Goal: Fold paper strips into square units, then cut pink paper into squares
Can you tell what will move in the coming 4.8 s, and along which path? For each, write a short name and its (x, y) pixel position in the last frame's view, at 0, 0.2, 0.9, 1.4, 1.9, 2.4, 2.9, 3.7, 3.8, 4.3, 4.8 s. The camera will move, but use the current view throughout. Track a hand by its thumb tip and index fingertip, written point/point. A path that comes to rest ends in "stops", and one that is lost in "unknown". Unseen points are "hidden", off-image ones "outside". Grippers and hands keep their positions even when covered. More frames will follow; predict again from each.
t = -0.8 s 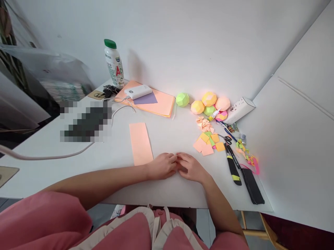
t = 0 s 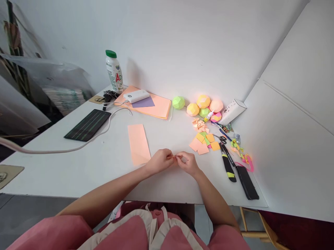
small folded peach paper: (175, 159) (173, 162) (170, 160) (173, 163) (182, 159) (178, 151) (178, 153) (176, 150) (178, 152) (181, 152) (198, 145)
long peach paper strip: (139, 144) (139, 144) (139, 144) (139, 144) (139, 144) (139, 144) (139, 144) (139, 144) (139, 144) (139, 144) (150, 143)
left hand: (172, 157)/(168, 162) (173, 160)/(168, 163) (170, 155)/(165, 159) (173, 158)/(171, 159) (171, 152)/(169, 154) (176, 155)/(171, 160) (176, 160)/(176, 162) (177, 159)/(177, 157) (177, 159)/(178, 159) (173, 159)/(170, 160) (166, 155)/(163, 143)
right hand: (178, 157)/(174, 159) (176, 159)/(175, 162) (188, 153)/(188, 155) (176, 159)/(176, 163) (186, 154)/(188, 159) (177, 158)/(178, 153) (176, 160)/(178, 151) (186, 154)/(187, 146) (181, 158)/(180, 151) (181, 155)/(182, 159) (184, 151)/(183, 149)

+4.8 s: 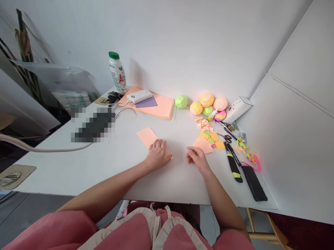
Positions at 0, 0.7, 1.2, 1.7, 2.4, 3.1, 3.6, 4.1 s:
long peach paper strip: (153, 143) (170, 152) (178, 153) (180, 161) (180, 162) (178, 159) stops
left hand: (169, 154)/(166, 143) (173, 154)/(175, 150) (181, 158)/(179, 160) (182, 161)/(183, 159) (178, 172)/(178, 170) (177, 175)/(179, 167) (178, 174)/(179, 167) (173, 169)/(178, 163)
right hand: (188, 151)/(187, 149) (179, 170)/(171, 161) (182, 159)/(183, 163) (185, 155)/(185, 150) (183, 157)/(182, 150) (184, 157)/(180, 156) stops

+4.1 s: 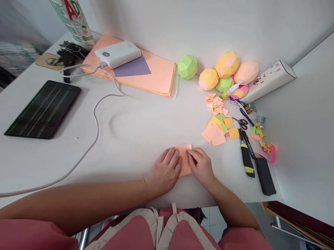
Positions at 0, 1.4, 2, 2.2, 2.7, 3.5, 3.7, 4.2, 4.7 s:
left hand: (177, 167)/(183, 158) (180, 172)/(181, 160) (180, 171)/(181, 159) (180, 171)/(181, 159) (179, 171)/(181, 164) (179, 168)/(179, 164) (178, 164)/(178, 165) (185, 172)/(180, 165) (182, 176)/(183, 160)
right hand: (190, 154)/(184, 151) (190, 158)/(186, 152) (190, 158)/(187, 151) (190, 158)/(187, 150) (190, 159)/(186, 151) (191, 159)/(187, 151) (191, 159)/(186, 150) (189, 162)/(187, 150) (185, 165)/(187, 149)

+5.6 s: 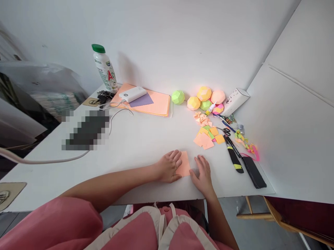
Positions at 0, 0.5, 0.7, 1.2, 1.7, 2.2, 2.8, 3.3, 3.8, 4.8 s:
right hand: (191, 169)/(194, 158) (182, 175)/(186, 152) (182, 176)/(186, 152) (185, 175)/(188, 151) (192, 173)/(192, 152) stops

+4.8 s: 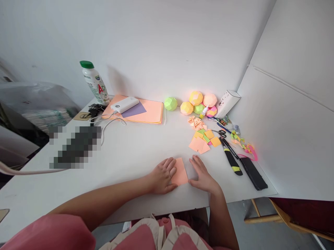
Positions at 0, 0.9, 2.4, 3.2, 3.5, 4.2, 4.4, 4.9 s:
left hand: (177, 186)/(174, 170) (177, 185)/(175, 168) (177, 186)/(175, 168) (177, 186)/(175, 168) (177, 186)/(175, 169) (178, 185)/(172, 172) (178, 186)/(172, 173) (177, 179)/(173, 173)

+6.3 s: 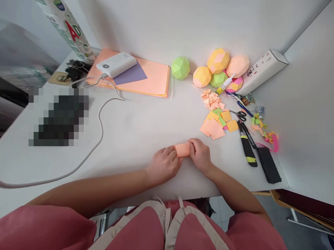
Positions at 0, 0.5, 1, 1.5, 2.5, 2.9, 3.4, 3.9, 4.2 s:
left hand: (181, 159)/(176, 161) (180, 163)/(176, 161) (182, 168)/(183, 161) (181, 168)/(182, 157) (182, 171)/(181, 162) (182, 171)/(182, 160) (178, 161)/(178, 162) (177, 159)/(177, 159) (176, 159)/(175, 160)
right hand: (191, 144)/(187, 144) (190, 144)/(185, 143) (190, 145)/(185, 143) (190, 144)/(185, 142) (191, 148)/(187, 149) (191, 147)/(187, 150) (192, 148)/(188, 149) (185, 154)/(181, 141) (192, 153)/(190, 139)

